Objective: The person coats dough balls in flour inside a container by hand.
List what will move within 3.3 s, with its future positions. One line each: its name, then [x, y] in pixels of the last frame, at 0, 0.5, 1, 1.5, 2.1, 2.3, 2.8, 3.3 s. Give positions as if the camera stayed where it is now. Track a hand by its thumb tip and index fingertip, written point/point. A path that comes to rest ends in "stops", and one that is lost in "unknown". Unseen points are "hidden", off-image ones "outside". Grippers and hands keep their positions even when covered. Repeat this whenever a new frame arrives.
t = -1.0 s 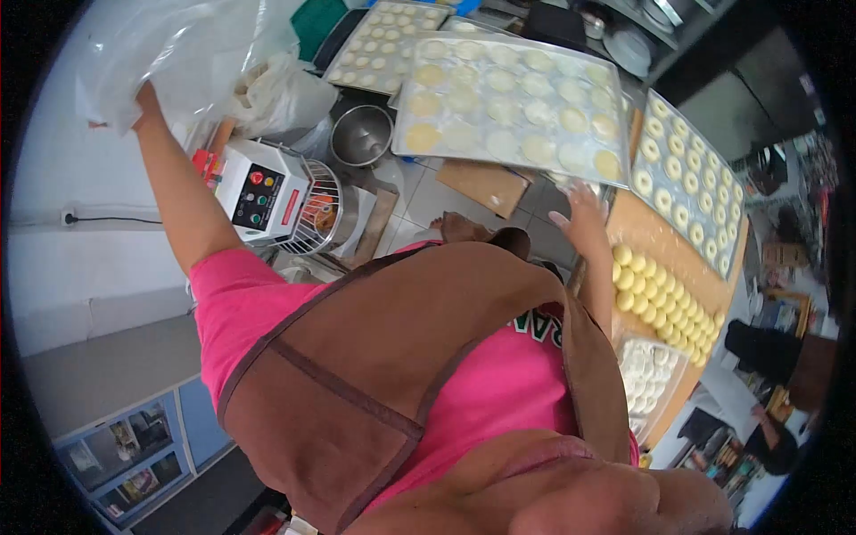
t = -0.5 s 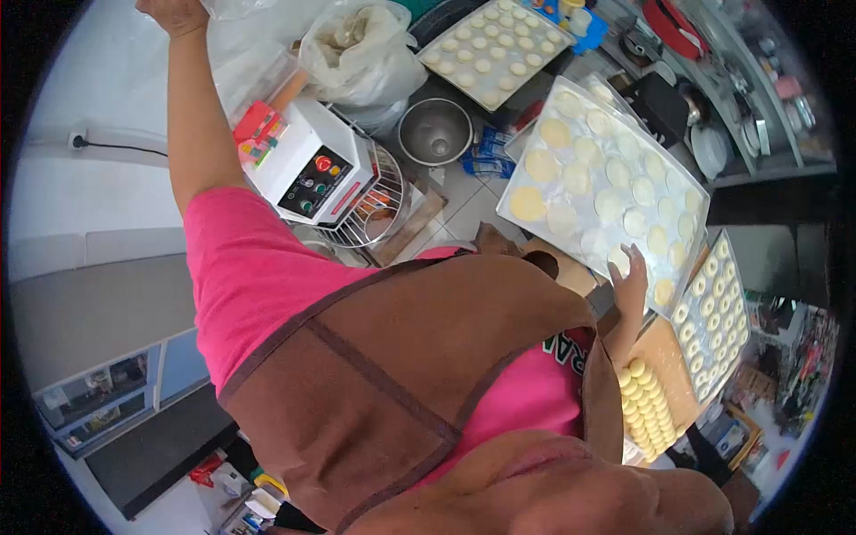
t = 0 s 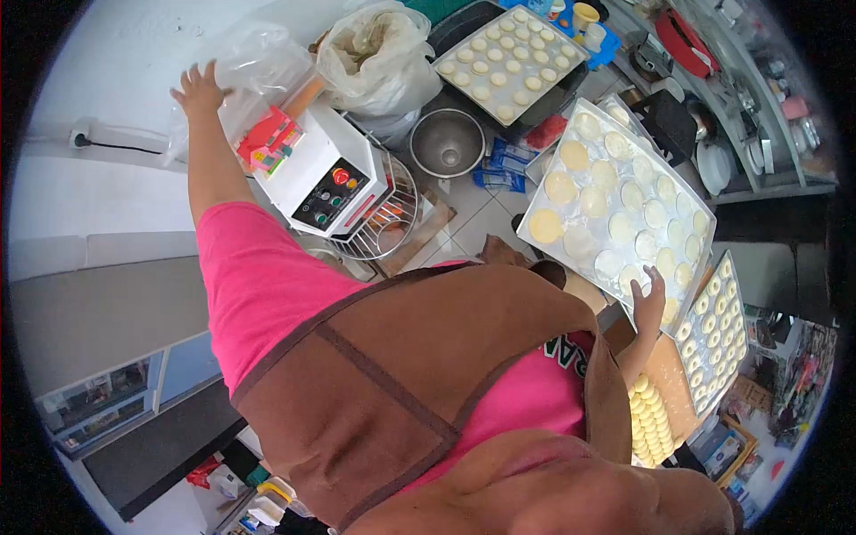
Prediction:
left hand: [223, 89]/[212, 55] outside [700, 282]/[728, 275] [658, 384]/[663, 376] [669, 369]/[667, 360] stops
right hand: [634, 280]/[647, 266] [645, 324]/[659, 315] [616, 436]/[626, 436] [623, 476]/[629, 477] [676, 449]/[686, 447] [676, 445]/[686, 439] [679, 443]/[688, 439] [676, 474]/[684, 475]

